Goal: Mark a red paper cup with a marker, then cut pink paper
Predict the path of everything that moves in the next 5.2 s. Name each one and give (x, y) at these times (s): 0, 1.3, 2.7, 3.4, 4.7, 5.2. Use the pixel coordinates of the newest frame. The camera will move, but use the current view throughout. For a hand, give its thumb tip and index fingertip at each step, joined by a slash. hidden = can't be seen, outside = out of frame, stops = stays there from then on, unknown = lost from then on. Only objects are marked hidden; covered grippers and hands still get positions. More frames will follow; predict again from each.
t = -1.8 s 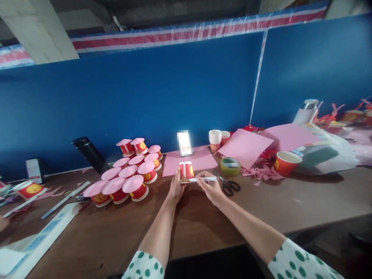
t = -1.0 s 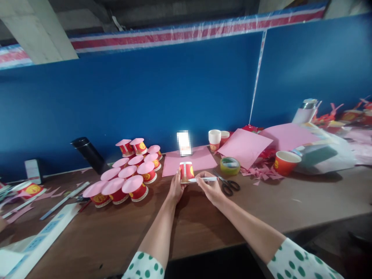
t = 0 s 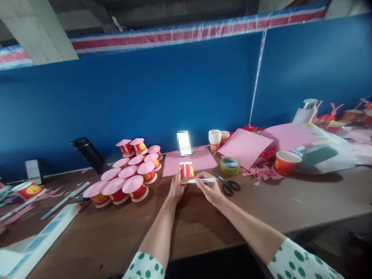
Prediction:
red paper cup: (187, 172) (185, 171) (185, 171) (185, 171) (194, 171) (194, 171)
white marker pen: (202, 181) (206, 178) (203, 178) (202, 178) (208, 174) (206, 174)
left hand: (179, 170)/(186, 172) (179, 170)/(183, 169) (180, 170)/(184, 169) (178, 170)/(185, 169) (168, 240)/(173, 213) unknown
right hand: (197, 178)/(197, 182) (202, 175)/(200, 176) (200, 176)/(196, 171) (199, 178)/(195, 172) (200, 175)/(203, 166) (199, 176)/(202, 166)

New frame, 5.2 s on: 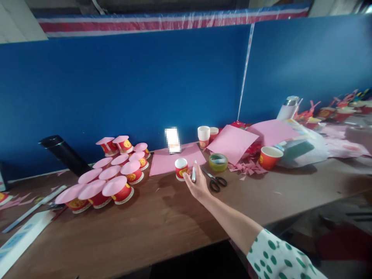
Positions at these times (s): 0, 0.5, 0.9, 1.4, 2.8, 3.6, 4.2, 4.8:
red paper cup: (181, 169) (181, 169) (181, 168) (177, 171) (169, 173) stops
right hand: (186, 174)/(190, 164) (186, 174)/(193, 162) (187, 175)/(191, 162) (186, 177)/(188, 163) (185, 174)/(185, 176) stops

